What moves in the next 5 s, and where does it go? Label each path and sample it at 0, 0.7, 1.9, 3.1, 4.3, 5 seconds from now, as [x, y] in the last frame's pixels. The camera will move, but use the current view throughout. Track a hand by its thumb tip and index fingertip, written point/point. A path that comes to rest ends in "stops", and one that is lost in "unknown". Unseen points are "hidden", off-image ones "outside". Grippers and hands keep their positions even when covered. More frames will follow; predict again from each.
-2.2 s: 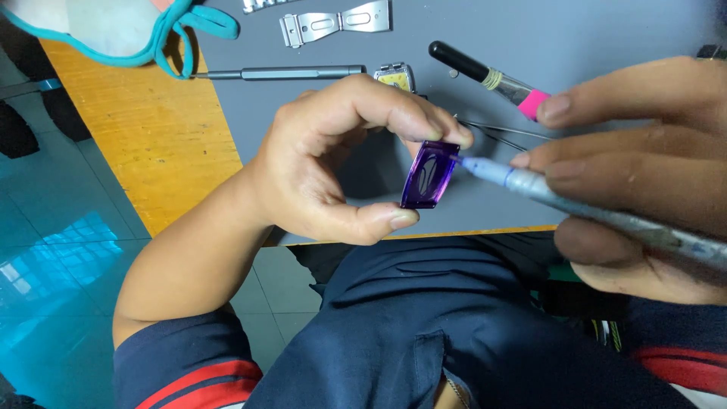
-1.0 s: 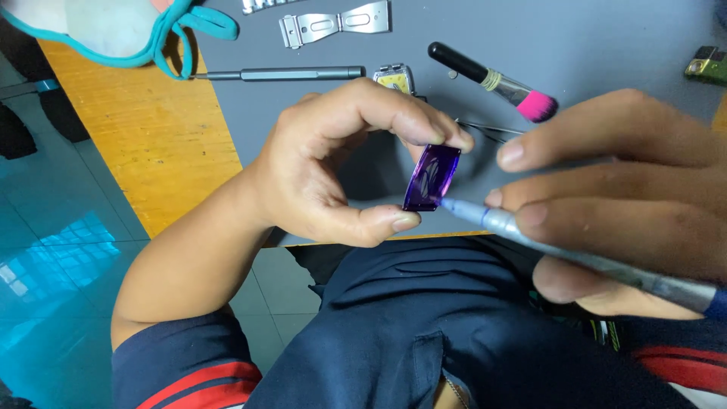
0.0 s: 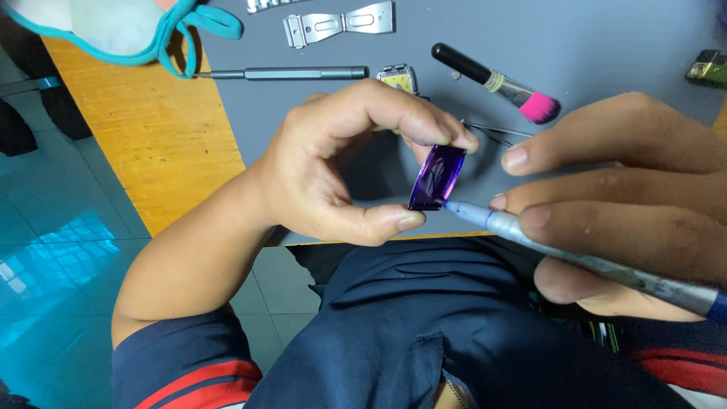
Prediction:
blue and silver marker pen: [604, 266] [605, 267] [610, 240] [646, 258] [672, 283] [684, 265]
left hand: [417, 220]/[438, 134] [417, 220]/[439, 137] [419, 217]/[440, 130] [416, 217]/[434, 137] [430, 229]/[425, 153] [433, 231]/[429, 157]
right hand: [544, 283]/[531, 221] [532, 285]/[518, 222] [551, 265]/[539, 192] [563, 262]/[540, 204] [582, 292]/[551, 229] [586, 269]/[561, 208]

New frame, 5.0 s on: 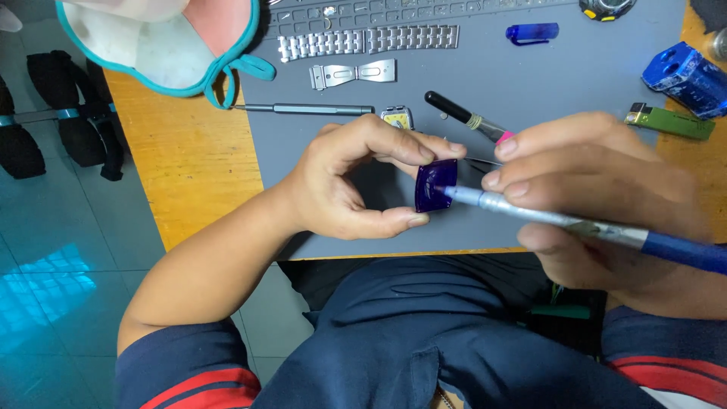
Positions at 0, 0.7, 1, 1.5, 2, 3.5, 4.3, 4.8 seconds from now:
blue and silver marker pen: [591, 228] [597, 215] [598, 205] [594, 214] [591, 204] [582, 221] stops
right hand: [532, 238]/[513, 196] [527, 206]/[515, 179] [514, 199]/[595, 113] [509, 209]/[689, 128] [515, 197]/[667, 123] [492, 212]/[528, 194] [479, 220]/[530, 149] [493, 226]/[536, 178]

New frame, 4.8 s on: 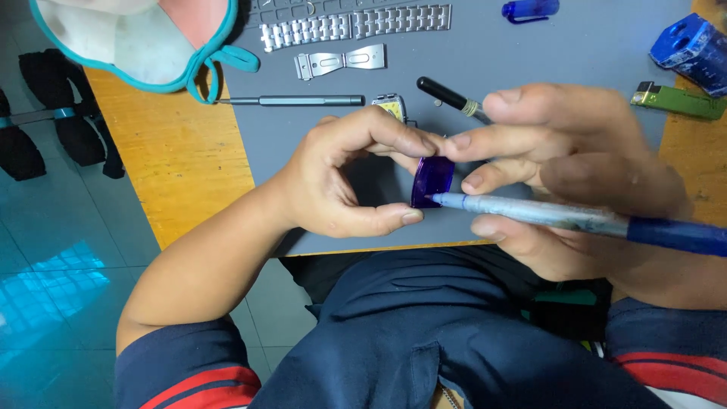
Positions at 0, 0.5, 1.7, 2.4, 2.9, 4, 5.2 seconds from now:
metal watch case back with purple inner side: [432, 182] [435, 185] [440, 185] [435, 182] [438, 182] [391, 128] [385, 107]
blue and silver marker pen: [584, 219] [581, 223] [585, 227] [578, 239] [599, 216] [649, 110] [580, 138]
left hand: [418, 218]/[422, 151] [420, 222]/[424, 155] [421, 220]/[427, 158] [420, 219]/[421, 153] [423, 222]/[424, 155] [393, 158]/[391, 92] [397, 129]/[379, 78]
right hand: [489, 221]/[534, 169] [470, 226]/[519, 89] [490, 206]/[558, 194] [469, 227]/[517, 122] [503, 201]/[555, 177] [588, 107]/[628, 21] [535, 143]/[565, 72]

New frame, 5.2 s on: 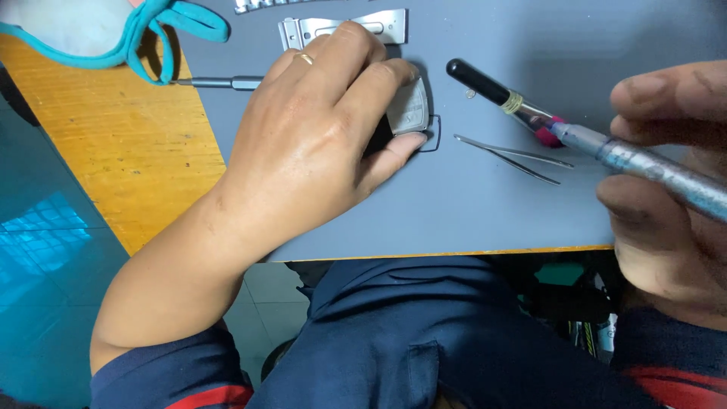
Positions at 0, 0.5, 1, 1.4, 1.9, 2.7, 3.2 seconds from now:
blue and silver marker pen: [687, 184] [706, 175] [719, 179] [655, 153] [353, 51] [424, 70] [368, 68]
blue marker cap: outside outside outside outside outside [469, 46] [469, 46]
left hand: [422, 137]/[404, 70] [418, 118]/[393, 85] [421, 155]/[406, 114] [454, 222]/[476, 160] [350, 77]/[392, 52] [395, 117]/[408, 98] [376, 109]/[339, 107]
right hand: [612, 176]/[686, 86] [625, 170]/[685, 78] [614, 172]/[694, 71] [591, 162]/[562, 141] [641, 15]/outside [542, 46]/outside [432, 130]/[443, 75]

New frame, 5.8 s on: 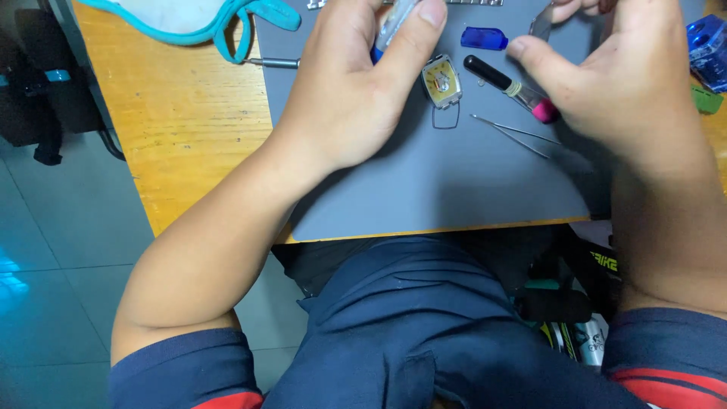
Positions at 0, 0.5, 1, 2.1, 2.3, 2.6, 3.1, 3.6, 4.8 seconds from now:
blue and silver marker pen: [401, 14] [438, 17] [470, 64] [586, 64] [618, 64] [639, 63] [649, 73] [641, 74] [613, 92]
metal tweezers: [516, 133] [516, 133] hidden [525, 125] [514, 127] [515, 150] [473, 84] [465, 90] [460, 49]
black-handled brush with pink bristles: [512, 87] [512, 87] [479, 53] [539, 54] stops
small button cell battery: [480, 83] [480, 83] [480, 83] [480, 83] [480, 83] [480, 83] hidden hidden [516, 100]
left hand: [433, 11]/[445, 4] [447, 36]/[426, 43] [467, 87]/[452, 100] [478, 77]/[491, 85] [509, 101]/[501, 105] [543, 114]/[546, 110] [521, 73]/[535, 55] [506, 70]/[514, 61] [490, 46]/[499, 12]
right hand: [518, 39]/[565, 17] [525, 45]/[559, 8] [492, 83]/[473, 77] [534, 70]/[555, 38] [560, 55]/[587, 29] [586, 45]/[606, 28] [600, 49]/[617, 34] [590, 56]/[604, 41] [561, 65]/[583, 91]

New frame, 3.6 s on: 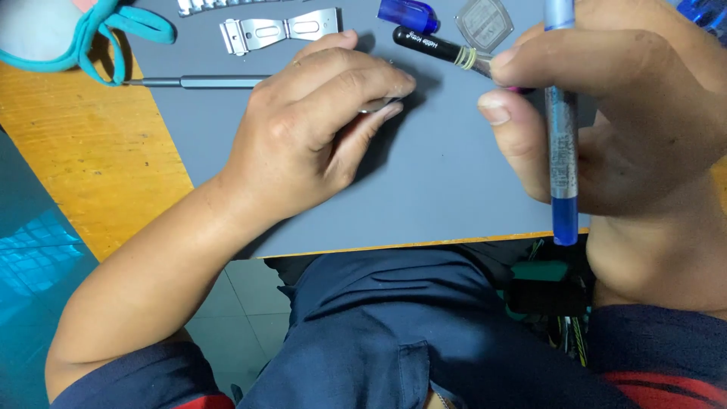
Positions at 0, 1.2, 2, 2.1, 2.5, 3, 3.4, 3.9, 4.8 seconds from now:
blue and silver marker pen: [561, 108] [502, 146] [540, 180] [515, 193] [498, 215] [482, 211] [490, 209] [624, 274] [586, 240]
metal tweezers: [381, 105] [355, 60] [398, 165] [386, 169] [378, 168] [378, 166] [383, 170] [378, 169] [395, 175]
small button cell battery: hidden [439, 118] [456, 144] [440, 154] [431, 156] [431, 152] [434, 161] [404, 172] [417, 178]
left hand: [393, 99]/[404, 86] [351, 79]/[363, 30] [398, 184]/[426, 142] [404, 196]/[431, 157] [400, 185]/[430, 161] [399, 182]/[430, 142] [394, 185]/[427, 155] [375, 179]/[384, 134] [389, 185]/[402, 141]
right hand: [496, 81]/[515, 60] [444, 102]/[457, 147] [454, 156]/[487, 183] [433, 175]/[466, 189] [434, 180]/[459, 195] [437, 184]/[443, 191] [451, 214]/[448, 199] [541, 260]/[523, 225] [484, 222]/[492, 185]

